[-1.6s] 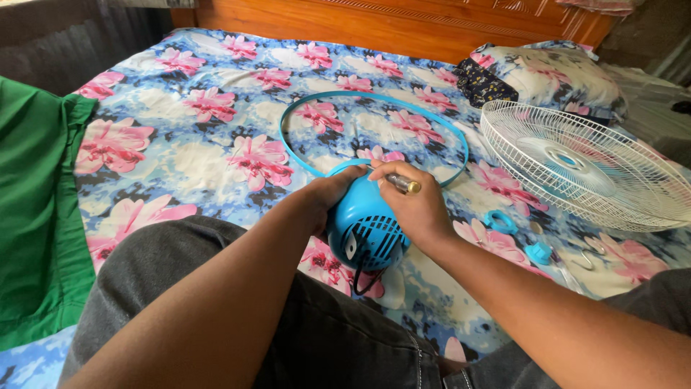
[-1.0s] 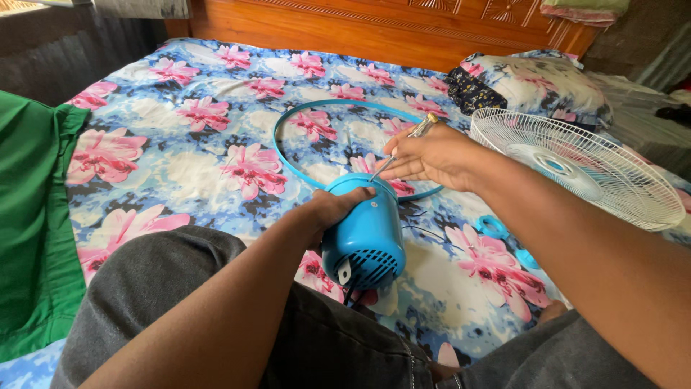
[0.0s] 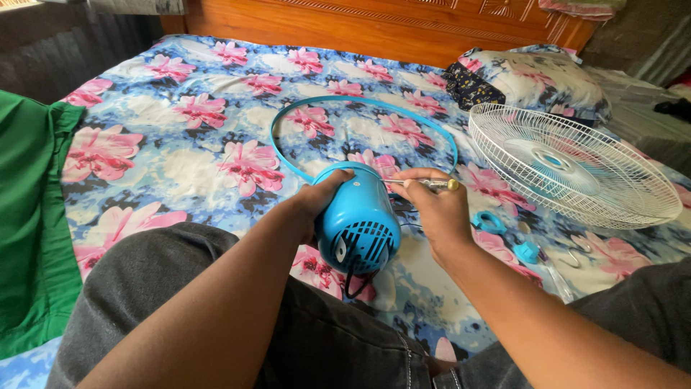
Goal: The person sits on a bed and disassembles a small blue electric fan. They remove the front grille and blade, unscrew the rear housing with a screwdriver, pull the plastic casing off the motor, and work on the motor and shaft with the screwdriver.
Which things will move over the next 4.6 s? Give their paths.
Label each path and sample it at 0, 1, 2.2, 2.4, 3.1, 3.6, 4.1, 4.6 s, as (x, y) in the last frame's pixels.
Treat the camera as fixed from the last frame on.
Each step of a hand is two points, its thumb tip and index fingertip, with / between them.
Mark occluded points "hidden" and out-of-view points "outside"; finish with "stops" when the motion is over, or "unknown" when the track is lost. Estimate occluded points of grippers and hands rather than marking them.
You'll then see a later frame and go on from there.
blue plastic motor casing: (357, 219) (367, 221) (358, 223) (366, 217) (373, 220) (359, 227) (357, 228) (350, 230)
clear-handled screwdriver with gold cap: (424, 184) (424, 171) (446, 195) (443, 201) (430, 215) (410, 209) (426, 193) (428, 201)
left hand: (353, 173)/(351, 197) (367, 180)/(314, 193) (353, 176)/(313, 189) (351, 166)/(372, 192) (357, 173)/(364, 205) (367, 183)/(300, 191) (372, 192)/(301, 186) (370, 205)/(310, 176)
right hand: (410, 185)/(402, 179) (410, 172)/(402, 168) (434, 189)/(432, 184) (427, 191)/(428, 183) (416, 194)/(403, 187) (403, 201)/(386, 189) (421, 183)/(399, 181) (443, 192)/(423, 194)

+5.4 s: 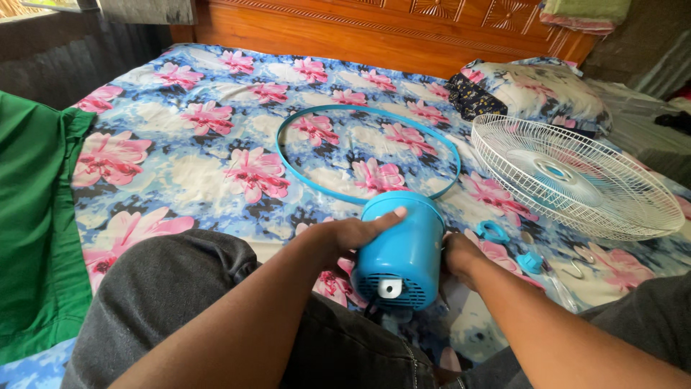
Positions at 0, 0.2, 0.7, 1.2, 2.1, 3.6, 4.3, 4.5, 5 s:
blue plastic motor casing: (398, 254) (399, 254) (366, 237) (372, 239) (375, 241) (364, 231) stops
clear-handled screwdriver with gold cap: (454, 202) (458, 199) (469, 192) (408, 217) (411, 214) (403, 221) (417, 210) (449, 214) (436, 280)
left hand: (402, 216)/(373, 238) (409, 221)/(382, 238) (393, 229)/(339, 192) (393, 218)/(352, 196) (408, 225)/(368, 197) (391, 236)/(344, 182) (379, 259)/(361, 181) (368, 253)/(348, 178) (368, 262)/(357, 182)
right hand: (437, 247)/(425, 250) (436, 254)/(425, 256) (457, 192)/(471, 187) (407, 226)/(404, 205) (417, 220)/(414, 211) (408, 224)/(399, 216) (432, 216)/(416, 204) (458, 216)/(445, 220) (423, 191)/(409, 207)

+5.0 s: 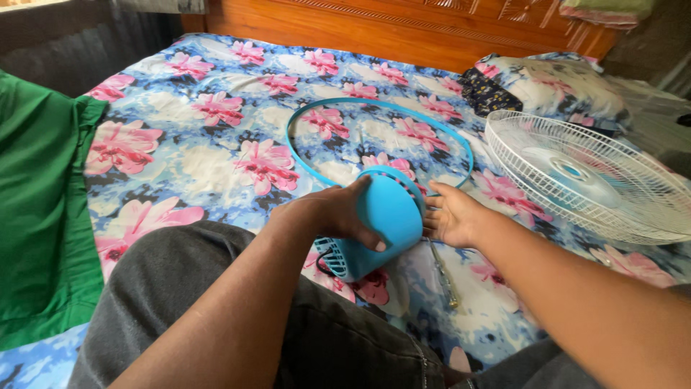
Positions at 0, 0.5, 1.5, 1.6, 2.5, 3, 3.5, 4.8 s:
blue plastic motor casing: (370, 225) (378, 218) (213, 148) (211, 148) (235, 152) stops
fan motor with blue base plate: (406, 187) (428, 208) (502, 170) (507, 169) (441, 185) (408, 205) (386, 205) (394, 209)
left hand: (375, 255)/(364, 173) (369, 254)/(382, 170) (223, 126)/(183, 176) (226, 128)/(165, 178) (445, 213)/(403, 162) (426, 211)/(398, 167) (403, 209)/(390, 174) (402, 216)/(394, 177)
right hand: (430, 183)/(415, 200) (422, 192)/(399, 195) (513, 148)/(503, 139) (519, 147)/(511, 139) (455, 167)/(432, 159) (393, 206)/(370, 212) (370, 241)/(365, 248) (490, 124)/(480, 144)

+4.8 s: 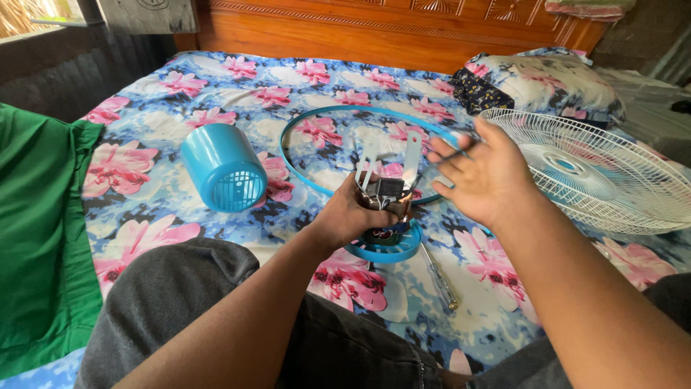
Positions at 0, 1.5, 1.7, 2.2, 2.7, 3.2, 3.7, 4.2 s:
fan motor with blue base plate: (384, 214) (374, 216) (372, 217) (390, 223) (385, 230) (384, 227) (384, 226) (395, 234)
clear-handled screwdriver with gold cap: (438, 277) (438, 277) (438, 277) (504, 206) (466, 119) (432, 143) (426, 141) (421, 140)
left hand: (392, 221)/(383, 182) (373, 233)/(385, 203) (380, 200)/(387, 203) (399, 212)/(384, 165) (393, 228)/(381, 185) (394, 225)/(396, 191) (393, 224)/(397, 191) (414, 226)/(401, 186)
right hand: (474, 126)/(465, 146) (424, 177)/(420, 187) (440, 241)/(455, 254) (505, 201)/(508, 207) (485, 89)/(489, 85) (436, 120)/(460, 118) (425, 121)/(448, 117) (412, 104)/(434, 124)

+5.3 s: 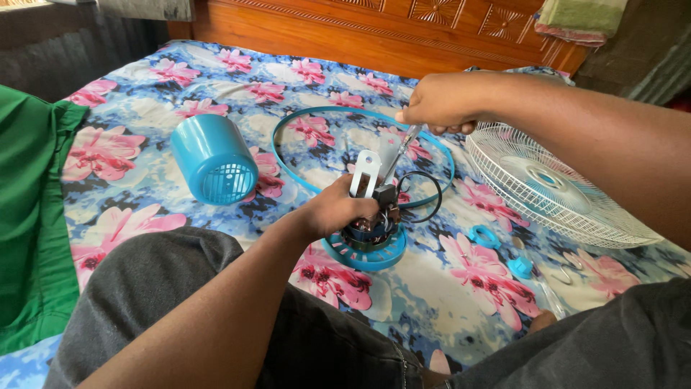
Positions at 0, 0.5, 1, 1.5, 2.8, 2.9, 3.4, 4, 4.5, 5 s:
left hand: (372, 210)/(385, 189) (382, 222)/(389, 204) (378, 219)/(388, 203) (375, 215)/(387, 198) (377, 215)/(385, 202) (377, 215)/(386, 204) (380, 216)/(386, 202) stops
right hand: (398, 119)/(428, 130) (392, 130)/(417, 125) (412, 139)/(408, 137) (408, 136)/(406, 124) (400, 120)/(394, 112) (397, 131)/(375, 112) (400, 116)/(408, 115) (400, 139)/(379, 117) (406, 123)/(417, 117) (403, 130)/(402, 117)

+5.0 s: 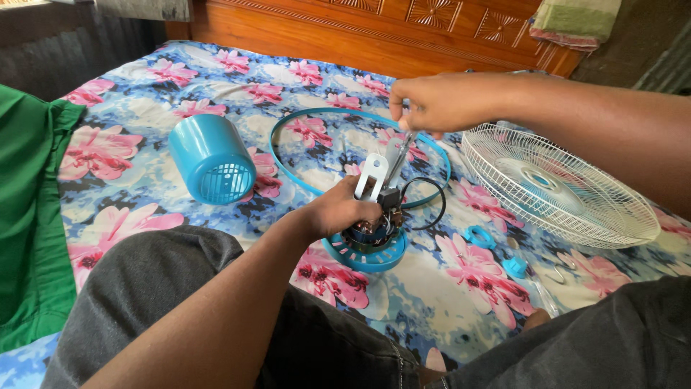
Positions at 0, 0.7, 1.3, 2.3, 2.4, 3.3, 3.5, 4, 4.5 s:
clear-handled screwdriver with gold cap: (403, 150) (402, 149) (405, 146) (408, 150) (408, 145) (486, 224) (503, 246) (491, 277) (497, 282)
right hand: (401, 129)/(401, 117) (406, 122)/(412, 119) (398, 139)/(387, 119) (417, 150)/(398, 140) (418, 149)/(404, 139) (505, 212)/(512, 220) (502, 243)/(506, 248) (462, 258)/(457, 240) (471, 266)/(454, 244)

